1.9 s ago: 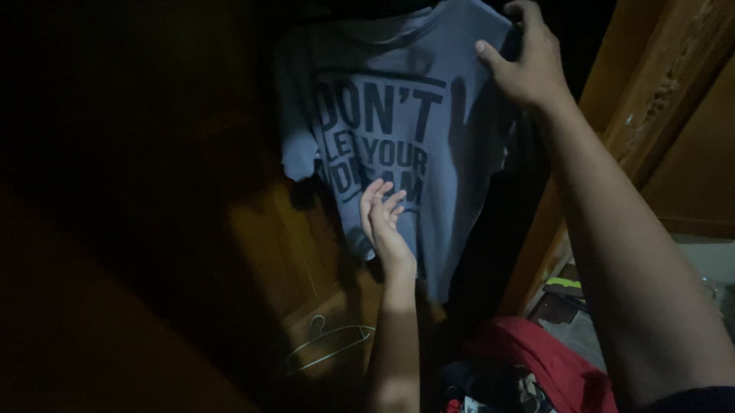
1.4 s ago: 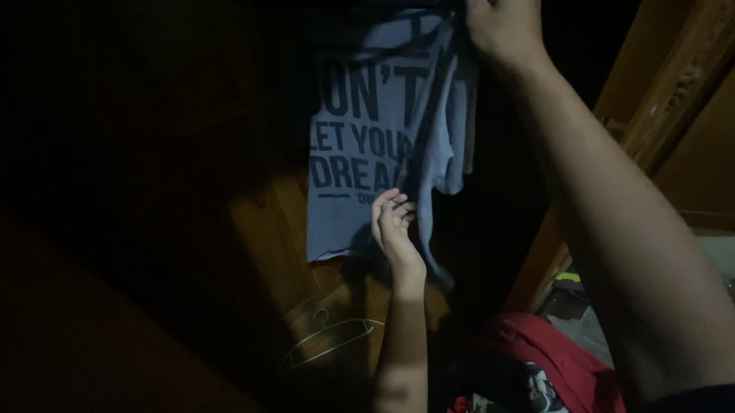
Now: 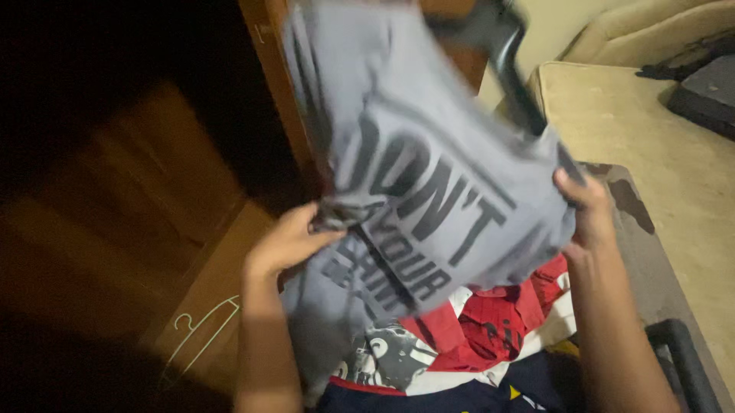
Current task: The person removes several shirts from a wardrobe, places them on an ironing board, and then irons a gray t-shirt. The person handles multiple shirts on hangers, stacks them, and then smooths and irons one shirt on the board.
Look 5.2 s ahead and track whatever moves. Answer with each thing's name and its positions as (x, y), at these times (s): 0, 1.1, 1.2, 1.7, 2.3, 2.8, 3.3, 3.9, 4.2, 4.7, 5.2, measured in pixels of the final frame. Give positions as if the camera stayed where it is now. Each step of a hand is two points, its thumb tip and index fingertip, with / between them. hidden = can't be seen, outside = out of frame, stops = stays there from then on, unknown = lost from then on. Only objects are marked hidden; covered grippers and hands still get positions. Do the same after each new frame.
gray printed t-shirt: (408, 201) (447, 237) (448, 234) (440, 231) (447, 235) (454, 243) (449, 241) (443, 237) (441, 228) (453, 224) (449, 238)
wide black plastic hanger: (496, 32) (476, 192) (475, 187) (492, 179) (496, 178) (490, 174) (435, 167) (390, 158) (404, 157) (504, 160) (496, 164)
left hand: (336, 231)/(333, 212) (394, 208)/(385, 220) (392, 207)/(385, 219) (374, 210)/(365, 225) (381, 222)/(377, 214) (399, 224)/(401, 212) (360, 216)/(364, 207) (354, 187)/(351, 195) (370, 191)/(366, 191) (405, 221)/(404, 201) (395, 228)/(395, 211)
right hand: (559, 174)/(545, 157) (473, 201)/(501, 177) (474, 201)/(501, 177) (488, 197)/(516, 167) (493, 194)/(521, 165) (489, 200)/(513, 159) (514, 197)/(518, 197) (513, 204)/(529, 211) (510, 195)/(518, 182) (508, 169)/(514, 177) (509, 175)/(511, 184)

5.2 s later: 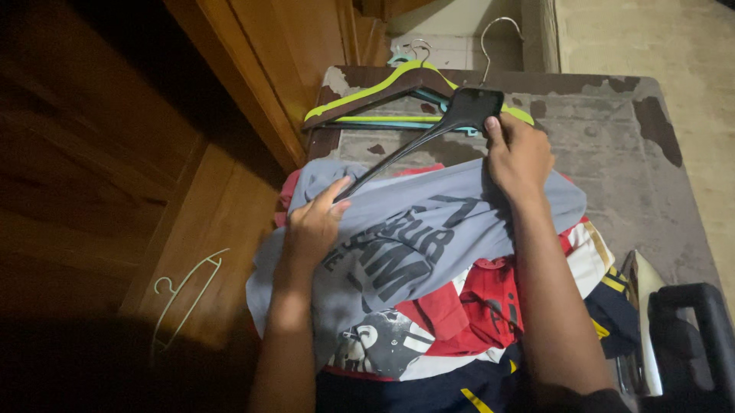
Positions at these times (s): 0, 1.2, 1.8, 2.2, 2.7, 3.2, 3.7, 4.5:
gray printed t-shirt: (402, 239) (397, 237) (397, 237) (397, 237) (397, 237) (397, 237) (416, 247) (488, 287)
wide black plastic hanger: (473, 110) (375, 82) (406, 78) (410, 84) (409, 78) stops
pile of red, white and navy shirts: (448, 321) (448, 321) (448, 321) (448, 321) (448, 321) (448, 321) (451, 321) (477, 342)
left hand: (346, 203)/(344, 181) (258, 157)/(268, 146) (304, 113)/(305, 107) (319, 114)/(321, 107) (331, 126)/(325, 101) (319, 165)/(306, 142) (339, 251)/(301, 201) (359, 285)/(316, 225)
right hand: (491, 121)/(493, 132) (465, 163)/(485, 131) (518, 112)/(522, 104) (513, 121)/(514, 113) (504, 127)/(511, 112) (512, 154)/(520, 148) (496, 207)/(519, 185) (539, 275)/(571, 227)

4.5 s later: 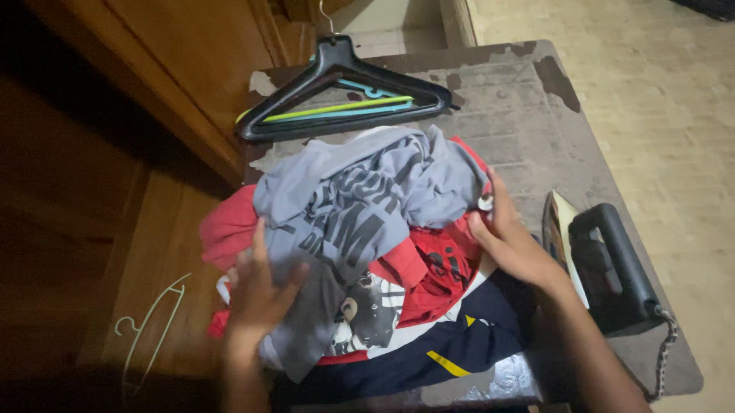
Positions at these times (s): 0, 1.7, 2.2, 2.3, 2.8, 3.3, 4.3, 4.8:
gray printed t-shirt: (350, 218) outside outside outside outside (686, 180) (550, 202) (453, 203)
pile of red, white and navy shirts: (402, 287) outside outside outside outside (691, 216) stops
left hand: (311, 272)/(257, 225) outside (697, 202)/(704, 128) (673, 214)/(676, 155) (672, 191)/(672, 177) (593, 163)/(599, 154) (423, 173)/(451, 169) (387, 197)/(377, 181)
right hand: (467, 219)/(488, 169) outside outside (731, 222)/outside (715, 222)/outside (689, 188)/(703, 188) (520, 287)/(522, 276) (470, 227)/(484, 205)

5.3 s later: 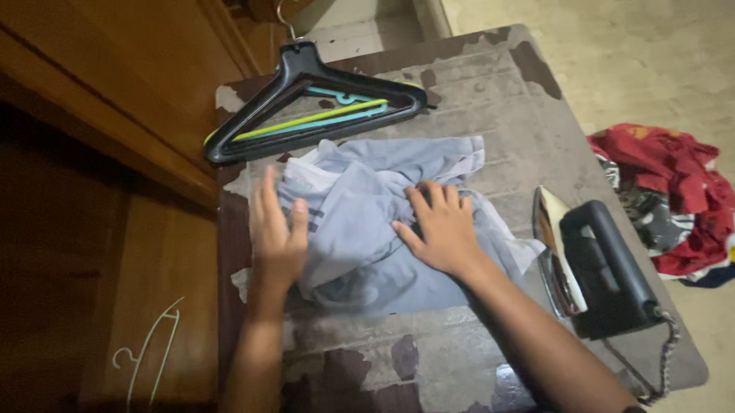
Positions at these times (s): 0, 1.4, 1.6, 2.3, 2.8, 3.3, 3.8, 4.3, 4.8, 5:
gray printed t-shirt: (385, 224) (371, 224) (371, 224) (371, 224) (403, 233) (383, 246) (382, 250) (390, 245) (380, 237) (377, 236)
left hand: (305, 204)/(275, 172) (362, 303)/(348, 296) (345, 281)/(331, 271) (331, 237)/(314, 213) (345, 248)/(323, 209) (255, 215)/(248, 193) (274, 218)/(272, 199) (303, 201)/(288, 179) (202, 205)/(191, 196) (262, 183)/(257, 168)
right hand: (395, 227)/(408, 190) (371, 232)/(371, 216) (373, 232)/(373, 216) (368, 232)/(373, 214) (395, 243)/(425, 236) (423, 221)/(445, 223) (388, 208)/(402, 170) (406, 184)/(409, 167) (416, 153)/(434, 133) (396, 155)/(412, 143)

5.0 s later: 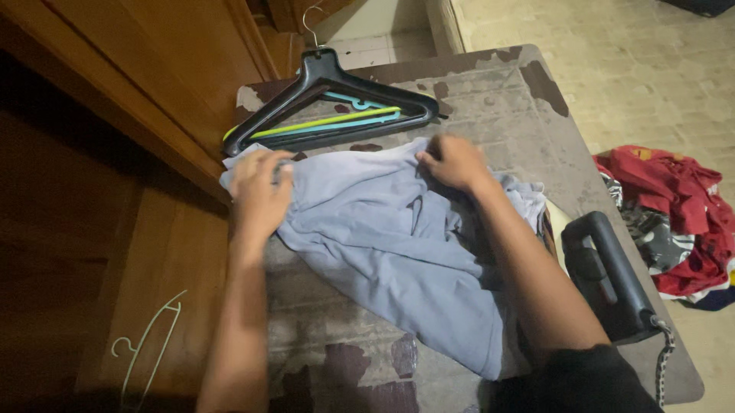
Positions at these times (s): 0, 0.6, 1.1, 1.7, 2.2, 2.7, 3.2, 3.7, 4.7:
gray printed t-shirt: (396, 235) (390, 235) (383, 227) (384, 249) (368, 255) (378, 237) (378, 237) (376, 241) (409, 241)
black clothes iron: (597, 275) (597, 275) (597, 275) (597, 275) (597, 275) (600, 253) (632, 303) stops
left hand: (289, 176)/(285, 161) (335, 190)/(296, 157) (370, 293)/(337, 256) (330, 309)/(308, 295) (262, 322)/(252, 312) (361, 301)/(330, 258) (373, 308)/(341, 252) (435, 329)/(422, 283) (325, 186)/(308, 162)
right hand: (420, 157)/(436, 145) (432, 159)/(443, 142) (442, 294)/(456, 255) (427, 291)/(442, 241) (502, 325)/(497, 295) (612, 253)/(637, 203) (649, 309)/(668, 259) (513, 202)/(524, 175) (462, 146)/(483, 101)

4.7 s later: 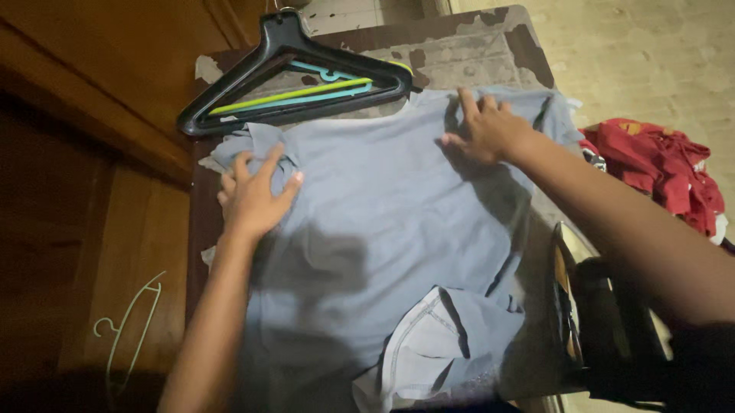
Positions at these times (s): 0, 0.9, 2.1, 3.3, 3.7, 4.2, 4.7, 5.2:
gray printed t-shirt: (385, 241) (365, 249) (375, 243) (387, 266) (384, 267) (378, 257) (375, 251) (378, 247)
left hand: (294, 182)/(274, 155) (245, 159)/(234, 146) (277, 346)/(255, 336) (243, 407)/outside (203, 195)/(178, 186) (160, 232)/(160, 237) (241, 190)/(221, 172) (485, 157)/(490, 126)
right hand: (443, 140)/(466, 91) (430, 111)/(442, 108) (458, 346)/(465, 327) (555, 407)/(545, 361) (497, 186)/(503, 152) (540, 141)/(573, 111) (550, 141)/(574, 130) (561, 146)/(578, 122)

